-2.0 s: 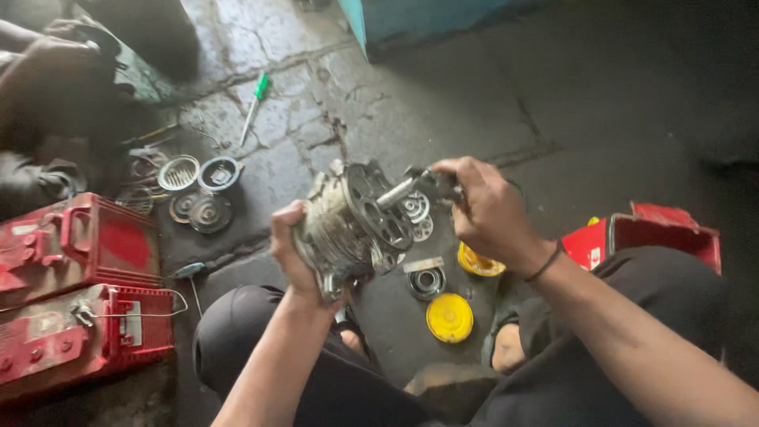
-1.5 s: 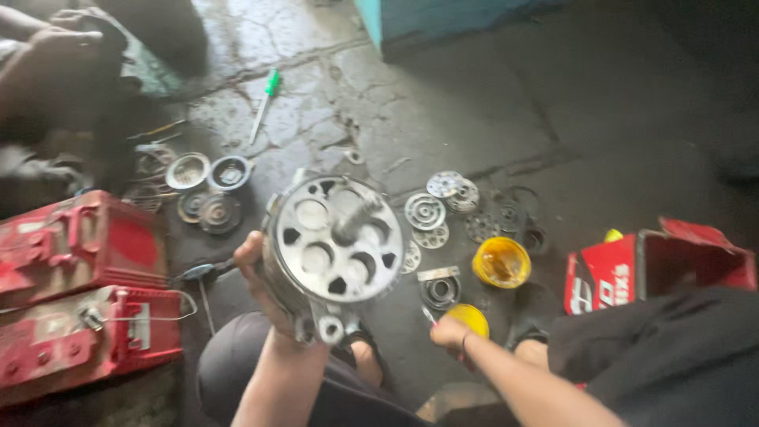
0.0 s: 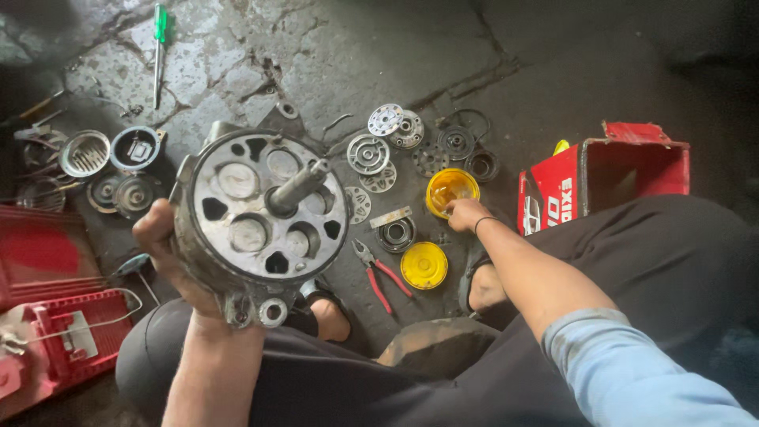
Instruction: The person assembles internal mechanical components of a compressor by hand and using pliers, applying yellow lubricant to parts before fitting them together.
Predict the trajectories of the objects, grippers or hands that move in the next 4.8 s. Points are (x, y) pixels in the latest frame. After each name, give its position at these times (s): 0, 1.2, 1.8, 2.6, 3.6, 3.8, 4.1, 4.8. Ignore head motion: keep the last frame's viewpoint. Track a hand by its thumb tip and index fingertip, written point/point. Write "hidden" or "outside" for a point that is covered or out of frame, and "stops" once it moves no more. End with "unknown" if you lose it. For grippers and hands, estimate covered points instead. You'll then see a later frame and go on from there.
metal compressor body with shaft: (263, 216) (277, 215) (288, 221) (286, 226) (285, 227) (282, 219) (277, 218) (285, 222)
left hand: (114, 206)/(181, 164) (189, 200)/(261, 160) (190, 206)/(258, 170) (193, 211)/(270, 167) (187, 209)/(263, 171) (179, 205)/(259, 168) (179, 207)/(261, 170) (187, 206)/(264, 170)
right hand: (453, 218)/(446, 205) (425, 280)/(369, 227) (416, 283)/(357, 247) (405, 308)/(343, 258) (406, 270)/(359, 232) (400, 243)/(354, 211) (402, 262)/(341, 213) (398, 253)/(363, 221)

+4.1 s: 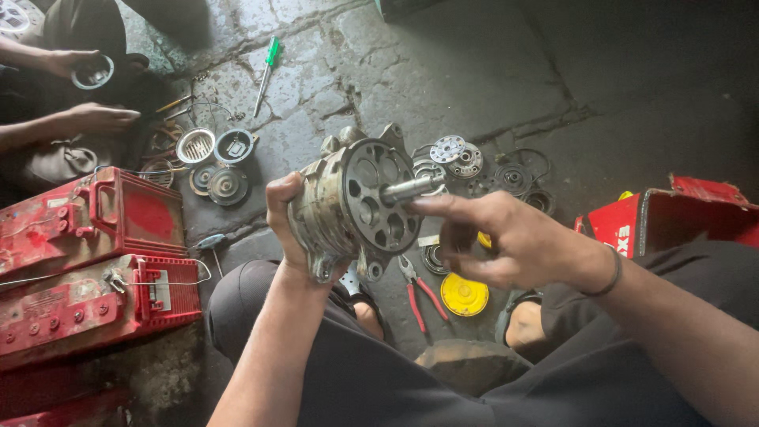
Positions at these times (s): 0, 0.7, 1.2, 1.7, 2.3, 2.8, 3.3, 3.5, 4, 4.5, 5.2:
metal compressor body with shaft: (356, 202) (360, 207) (359, 208) (363, 210) (360, 209) (359, 207) (362, 203) (362, 200) (438, 182) (436, 211) (379, 195)
left hand: (290, 178)/(352, 162) (295, 179)/(354, 163) (295, 176)/(350, 159) (305, 179)/(360, 164) (301, 185)/(360, 168) (303, 177)/(358, 164) (299, 176)/(357, 163) (295, 177)/(354, 164) (356, 203)/(379, 153) (408, 197)/(432, 187) (351, 191)/(359, 180)
right hand: (452, 255)/(410, 203) (449, 248)/(425, 214) (448, 252)/(436, 210) (445, 278)/(391, 212) (450, 264)/(408, 193) (450, 263)/(403, 216) (456, 245)/(418, 201) (448, 238)/(434, 186) (494, 136)/(442, 147) (477, 151)/(423, 189) (508, 260)/(497, 244)

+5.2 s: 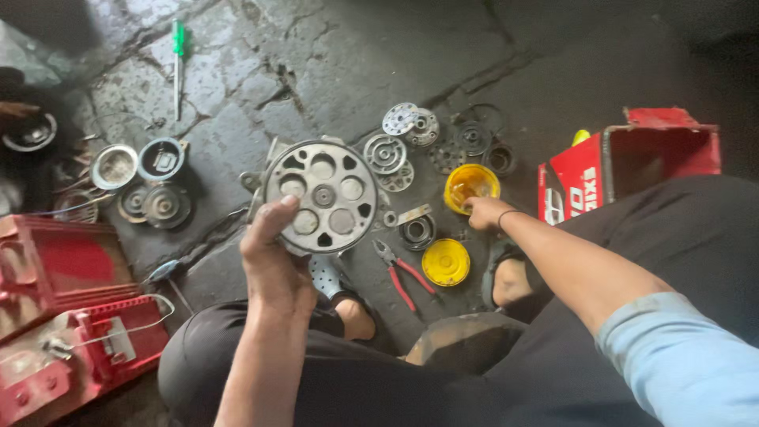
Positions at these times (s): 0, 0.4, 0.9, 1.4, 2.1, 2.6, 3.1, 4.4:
metal compressor body with shaft: (318, 196) (328, 188) (340, 180) (343, 179) (347, 181) (350, 177) (386, 181) (222, 215)
left hand: (282, 201)/(292, 182) (298, 191)/(307, 168) (330, 188)/(310, 167) (345, 183)/(313, 160) (356, 186)/(316, 161) (347, 182)/(315, 158) (359, 177)/(354, 144) (147, 256)/(205, 186)
right hand: (470, 219)/(457, 205) (459, 162)/(448, 160) (434, 181)/(400, 147) (433, 179)/(382, 154) (417, 193)/(367, 173) (442, 125)/(406, 92) (407, 163)/(392, 109) (426, 288)/(436, 277)

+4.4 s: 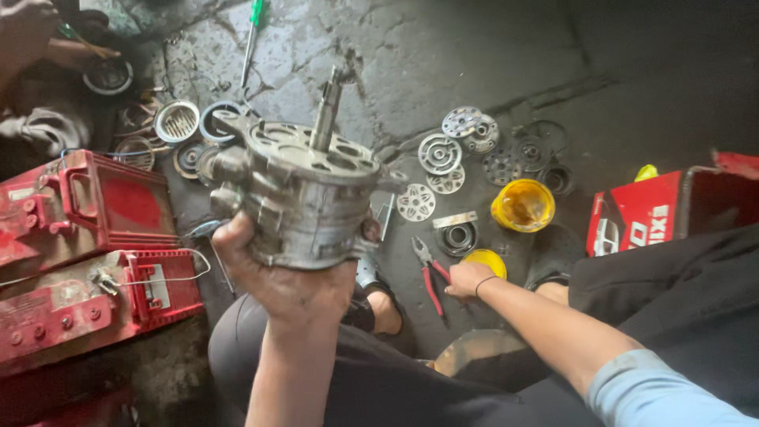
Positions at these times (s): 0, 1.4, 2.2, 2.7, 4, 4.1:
metal compressor body with shaft: (302, 190) (349, 211) (372, 156) (393, 144) (387, 142) (387, 139)
red-handled pliers: (432, 272) (424, 263) (657, 127) (725, 218) (623, 195) (622, 195)
left hand: (231, 217)/(290, 158) (283, 225)/(346, 197) (340, 188)/(338, 135) (373, 169)/(357, 119) (386, 168)/(336, 113) (384, 167)/(339, 113)
right hand: (448, 292)/(459, 284) (418, 271)/(429, 262) (543, 160)/(542, 163) (507, 225)/(484, 218) (489, 209)/(467, 192) (489, 205)/(468, 193)

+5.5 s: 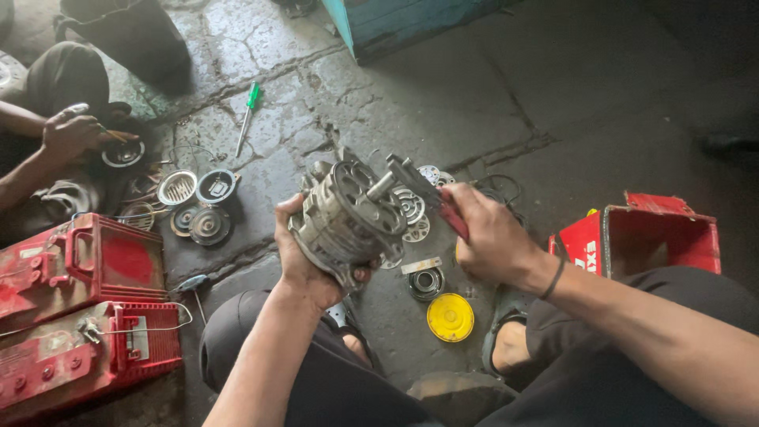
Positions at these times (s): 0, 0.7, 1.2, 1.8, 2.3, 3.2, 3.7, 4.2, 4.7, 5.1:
metal compressor body with shaft: (349, 221) (353, 204) (346, 218) (356, 218) (371, 227) (375, 246) (378, 222) (366, 242) (367, 198) (360, 204)
red-handled pliers: (442, 205) (434, 224) (436, 206) (453, 200) (451, 221) (480, 215) (454, 217) (464, 213) (464, 185) (463, 195)
left hand: (289, 195)/(358, 199) (362, 233)/(305, 175) (292, 208)/(351, 196) (302, 207)/(366, 201) (387, 275)/(339, 199) (336, 213)/(394, 228) (398, 258)/(340, 190) (312, 201)/(375, 207) (354, 244)/(322, 165) (313, 203)/(349, 175)
right hand: (458, 222)/(441, 188) (451, 267)/(422, 242) (461, 234)/(436, 200) (463, 216)/(449, 182) (471, 263)/(442, 238) (484, 228)/(469, 191) (471, 257)/(446, 233) (472, 219)/(454, 184) (476, 217)/(455, 179) (477, 221)/(451, 177)

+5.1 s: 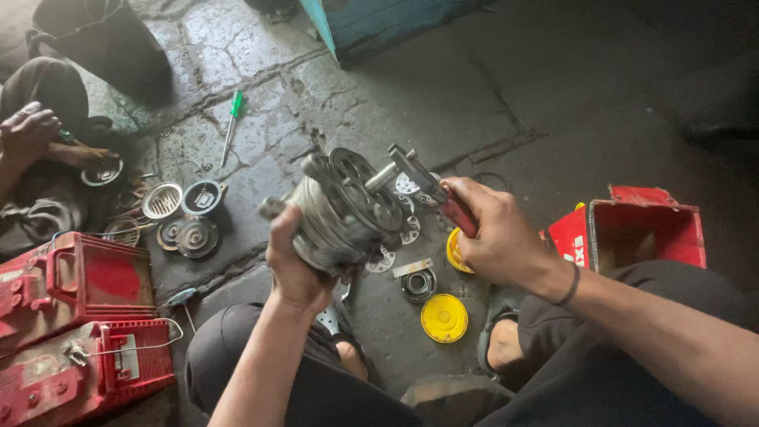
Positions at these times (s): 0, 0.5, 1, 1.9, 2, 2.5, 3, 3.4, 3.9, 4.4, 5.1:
metal compressor body with shaft: (342, 213) (346, 218) (351, 231) (341, 227) (340, 225) (342, 224) (362, 242) (345, 227) (337, 217) (361, 229) (341, 232)
red-handled pliers: (446, 199) (448, 202) (451, 203) (441, 206) (438, 203) (438, 205) (463, 200) (451, 206) (437, 217) (449, 236) (446, 248)
left hand: (292, 216)/(330, 184) (295, 218)/(344, 199) (295, 204)/(367, 215) (284, 222)/(332, 201) (283, 219)/(338, 201) (291, 217)/(334, 193) (305, 213)/(369, 221) (291, 217)/(342, 205) (335, 243)/(293, 195) (386, 260)/(295, 196) (359, 267)/(278, 198)
right hand: (461, 225)/(433, 182) (467, 220)/(439, 184) (461, 212)/(441, 179) (451, 214)/(430, 183) (450, 214)/(428, 183) (452, 220)/(429, 187) (471, 203)/(442, 175) (463, 214)/(436, 185) (444, 245)/(420, 225) (443, 261)/(439, 252) (455, 276)/(422, 254)

